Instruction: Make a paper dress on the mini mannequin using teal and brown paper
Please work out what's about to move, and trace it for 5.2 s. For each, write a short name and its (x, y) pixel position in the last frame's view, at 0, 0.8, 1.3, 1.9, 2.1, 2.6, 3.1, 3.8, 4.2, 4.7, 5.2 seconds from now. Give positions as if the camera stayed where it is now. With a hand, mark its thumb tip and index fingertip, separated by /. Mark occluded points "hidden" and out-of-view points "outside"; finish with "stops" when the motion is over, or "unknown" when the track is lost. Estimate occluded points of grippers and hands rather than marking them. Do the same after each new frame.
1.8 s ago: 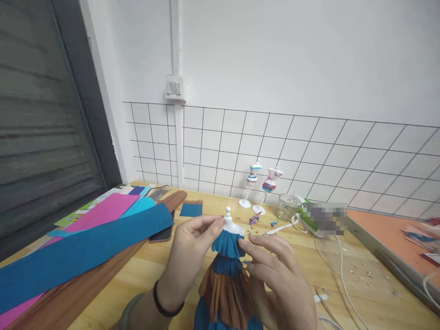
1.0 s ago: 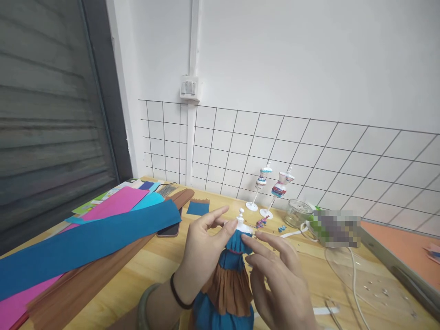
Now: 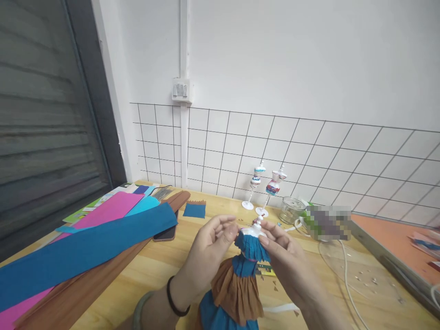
mini mannequin in teal and brown paper dress: (241, 280) (242, 282) (243, 271) (242, 270) (243, 271) (244, 272) (240, 271) stops
left hand: (237, 221)/(238, 218) (244, 236)/(247, 237) (244, 228)/(246, 242) (246, 240)/(250, 242) (247, 244)/(251, 245) (246, 246)/(250, 248) (251, 249)/(247, 224) (250, 262)/(246, 221) (245, 258)/(244, 217) (245, 259)/(244, 221) (243, 258)/(246, 221)
right hand: (261, 233)/(256, 223) (261, 236)/(255, 227) (264, 229)/(259, 223) (267, 233)/(263, 222) (268, 233)/(264, 222) (265, 233)/(263, 224) (258, 238)/(259, 228) (250, 252)/(254, 225) (249, 257)/(253, 221) (252, 249)/(251, 220) (247, 255)/(252, 222)

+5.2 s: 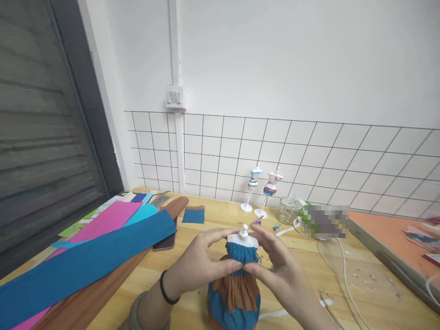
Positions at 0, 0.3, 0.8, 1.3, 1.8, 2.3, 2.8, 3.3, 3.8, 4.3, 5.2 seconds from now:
mini mannequin in teal and brown paper dress: (237, 281) (237, 280) (237, 283) (237, 287) (234, 289) (232, 290) (226, 273) (224, 272) (225, 272) (249, 286) (253, 281)
left hand: (242, 266)/(243, 228) (240, 266)/(241, 228) (240, 270)/(243, 232) (235, 274)/(242, 234) (227, 271)/(239, 235) (222, 272)/(236, 234) (220, 252)/(230, 223) (220, 250)/(227, 223) (223, 249)/(229, 221) (260, 274)/(251, 227) (245, 250)/(246, 231)
right hand: (246, 262)/(250, 228) (255, 260)/(249, 227) (250, 264)/(248, 232) (247, 286)/(247, 231) (252, 267)/(243, 261) (239, 281)/(245, 270) (240, 262)/(231, 241) (238, 266)/(225, 255) (238, 270)/(228, 253) (268, 251)/(260, 240) (272, 243)/(273, 249)

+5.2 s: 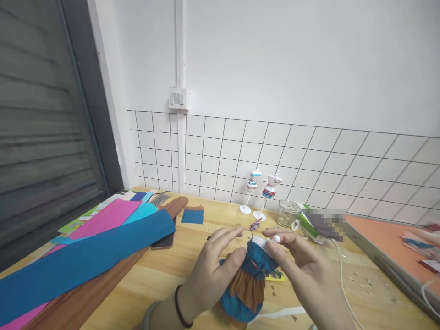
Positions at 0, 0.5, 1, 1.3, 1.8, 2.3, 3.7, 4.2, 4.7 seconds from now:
mini mannequin in teal and brown paper dress: (250, 280) (250, 277) (246, 277) (244, 275) (242, 274) (220, 251) hidden hidden hidden
left hand: (243, 249)/(244, 231) (255, 270)/(258, 262) (252, 260)/(249, 257) (248, 259)/(247, 253) (246, 254)/(243, 247) (220, 220)/(216, 225) (202, 210)/(200, 203) (195, 203)/(198, 219) unknown
right hand: (269, 243)/(271, 248) (270, 239)/(266, 230) (250, 249)/(254, 223) (249, 251)/(254, 218) (246, 246)/(252, 214) (244, 254)/(233, 236) unknown

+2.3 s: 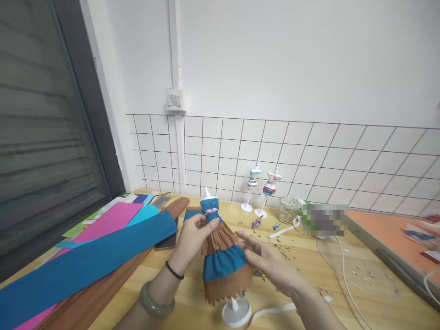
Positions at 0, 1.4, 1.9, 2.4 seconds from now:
left hand: (220, 219)/(217, 224) (202, 210)/(200, 203) (195, 203)/(199, 218) unknown

